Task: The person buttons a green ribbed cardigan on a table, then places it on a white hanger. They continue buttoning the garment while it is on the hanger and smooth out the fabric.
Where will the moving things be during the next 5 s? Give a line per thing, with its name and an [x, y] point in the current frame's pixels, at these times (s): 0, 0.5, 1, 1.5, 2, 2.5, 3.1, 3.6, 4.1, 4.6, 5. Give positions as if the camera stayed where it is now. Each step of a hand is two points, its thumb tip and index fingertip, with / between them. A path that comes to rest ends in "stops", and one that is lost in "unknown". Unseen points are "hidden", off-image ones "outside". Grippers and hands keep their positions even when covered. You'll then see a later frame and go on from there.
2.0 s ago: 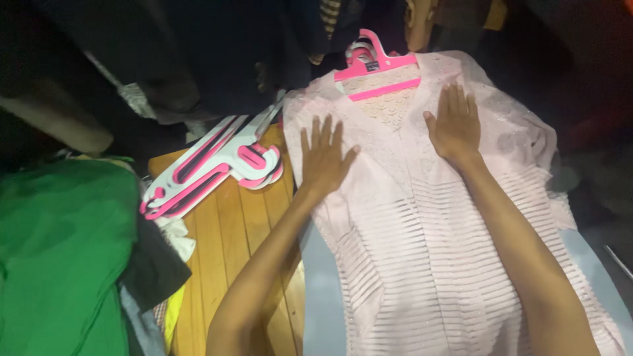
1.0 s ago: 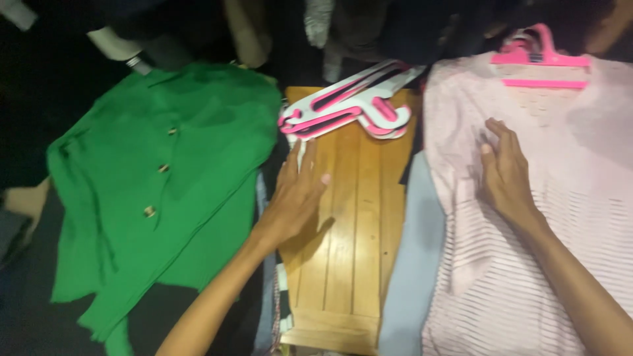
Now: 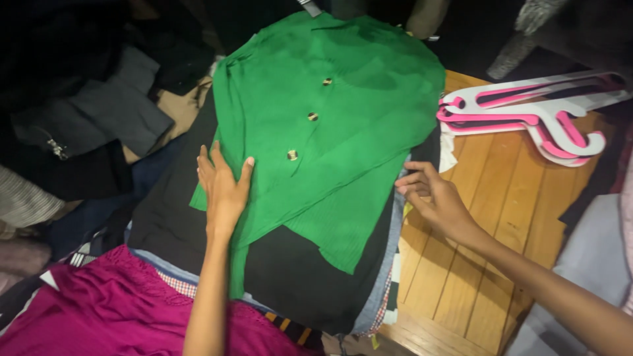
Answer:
green ribbed cardigan: [318, 133] [322, 134] [322, 135] [328, 139] [342, 143] [382, 175] [458, 218] [471, 244] [469, 246] [450, 241] [448, 244]
left hand: [250, 161]/[216, 143] [236, 145]/[222, 143] [256, 146]/[252, 153] [249, 151]/[254, 148] [286, 173]/[285, 163] [361, 203]/[336, 169] [484, 256]/[451, 201] [488, 282]/[435, 238] [475, 255]/[449, 243] [453, 198]/[451, 189] [454, 205]/[452, 191]
right hand: [406, 192]/[406, 165] [395, 190]/[395, 181] [385, 197]/[388, 188] [395, 173]/[394, 173] [391, 139]/[395, 134] [480, 161]/[478, 149] [617, 234]/[609, 221] outside/[631, 265] [625, 256]/outside [475, 203]/[477, 185] [464, 207]/[467, 190]

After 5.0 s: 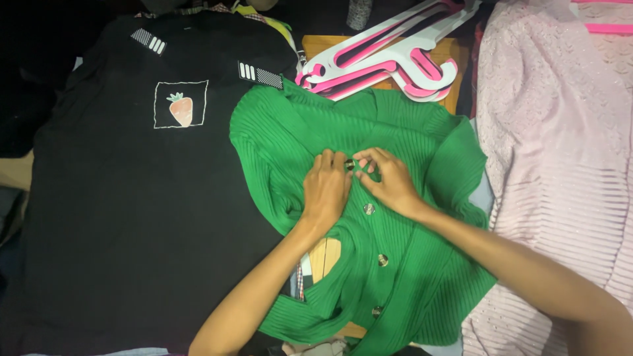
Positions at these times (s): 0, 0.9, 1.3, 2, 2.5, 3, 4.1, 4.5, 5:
left hand: [350, 176]/[342, 164] [355, 177]/[351, 169] [354, 173]/[350, 162] [360, 176]/[359, 157] [360, 177]/[359, 163] [359, 176]/[358, 170] [349, 175]/[351, 168] [351, 172]/[351, 161] [349, 176]/[345, 168]
right hand: [359, 174]/[356, 158] [361, 175]/[361, 167] [364, 168]/[364, 163] [366, 168]/[365, 162] [363, 170]/[361, 165] [362, 171]/[360, 167] [364, 174]/[361, 170] stops

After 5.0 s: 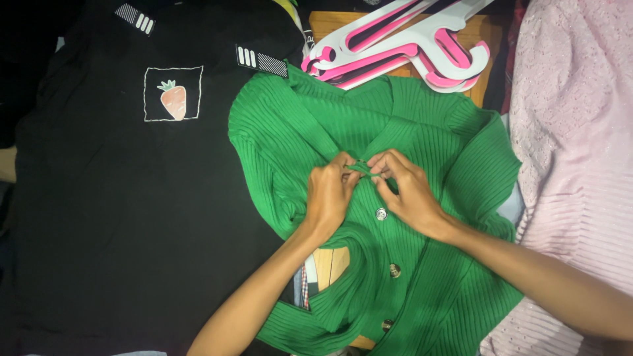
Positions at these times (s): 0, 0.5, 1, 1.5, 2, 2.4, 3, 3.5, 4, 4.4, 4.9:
left hand: [359, 176]/[355, 168] [355, 176]/[352, 174] [337, 156]/[340, 139] [345, 151]/[311, 107] [377, 184]/[368, 180] [373, 186]/[367, 187] [370, 191]/[375, 186] [370, 191]/[369, 176] [370, 191]/[375, 174] [371, 195]/[375, 176] [376, 199]/[377, 178]
right hand: [375, 178]/[374, 173] [374, 181]/[372, 177] [375, 211]/[388, 207] [383, 178]/[386, 169] [380, 183]/[383, 179] [381, 184]/[385, 182] [383, 186]/[382, 182] [386, 187]/[372, 168] [380, 188]/[376, 177] [379, 188]/[381, 182] [384, 190]/[381, 183]

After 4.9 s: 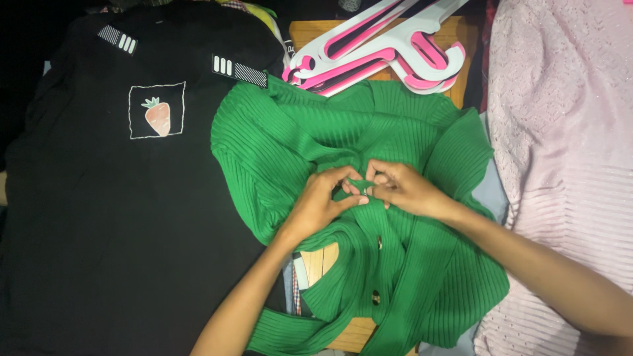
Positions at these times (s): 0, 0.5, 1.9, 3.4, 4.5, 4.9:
left hand: [363, 203]/[363, 182] [360, 202]/[361, 183] [334, 168]/[335, 157] [362, 216]/[358, 205] stops
right hand: [372, 193]/[369, 186] [370, 195]/[372, 189] [366, 218]/[375, 203] [371, 204]/[368, 198] [374, 207]/[379, 201] [374, 208]/[381, 203]

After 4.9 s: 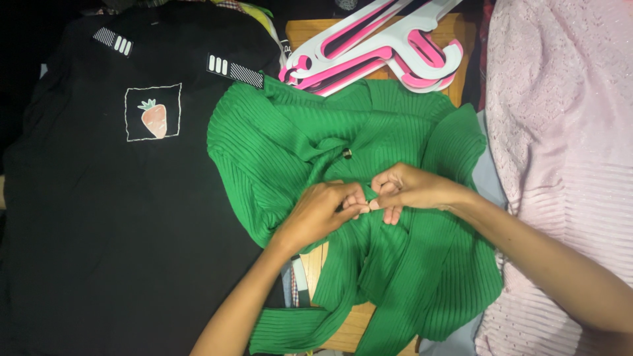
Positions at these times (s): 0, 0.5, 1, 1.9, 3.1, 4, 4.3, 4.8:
left hand: [363, 212]/[361, 208] [362, 217]/[357, 212] [359, 218]/[364, 182] [359, 214]/[361, 199] [368, 204]/[370, 197] [307, 159]/[307, 149] [324, 163]/[302, 135] [380, 214]/[374, 209]
right hand: [373, 208]/[380, 203] [373, 209]/[376, 207] [372, 206]/[369, 201] [376, 206]/[376, 198] [375, 205]/[376, 201] [372, 207]/[362, 202] [371, 198]/[361, 199] [378, 193]/[372, 190]

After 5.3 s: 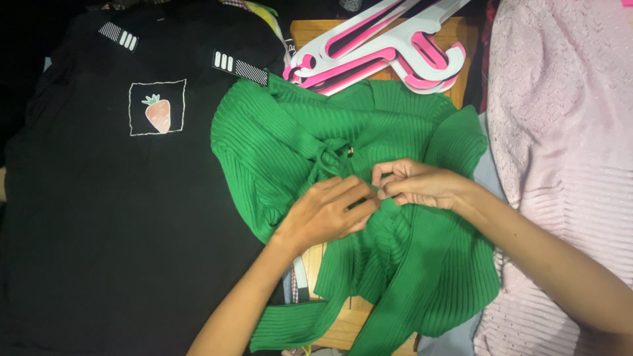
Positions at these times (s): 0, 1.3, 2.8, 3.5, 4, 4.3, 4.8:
left hand: [372, 206]/[370, 207] [377, 216]/[363, 218] [370, 234]/[365, 211] [368, 223]/[361, 209] [370, 219]/[366, 211] [363, 222]/[365, 210] [332, 248]/[322, 256]
right hand: [380, 196]/[375, 187] [379, 210]/[378, 195] [369, 221]/[364, 193] [371, 216]/[365, 193] [369, 217]/[361, 195] [372, 208]/[358, 187] [366, 209]/[355, 181]

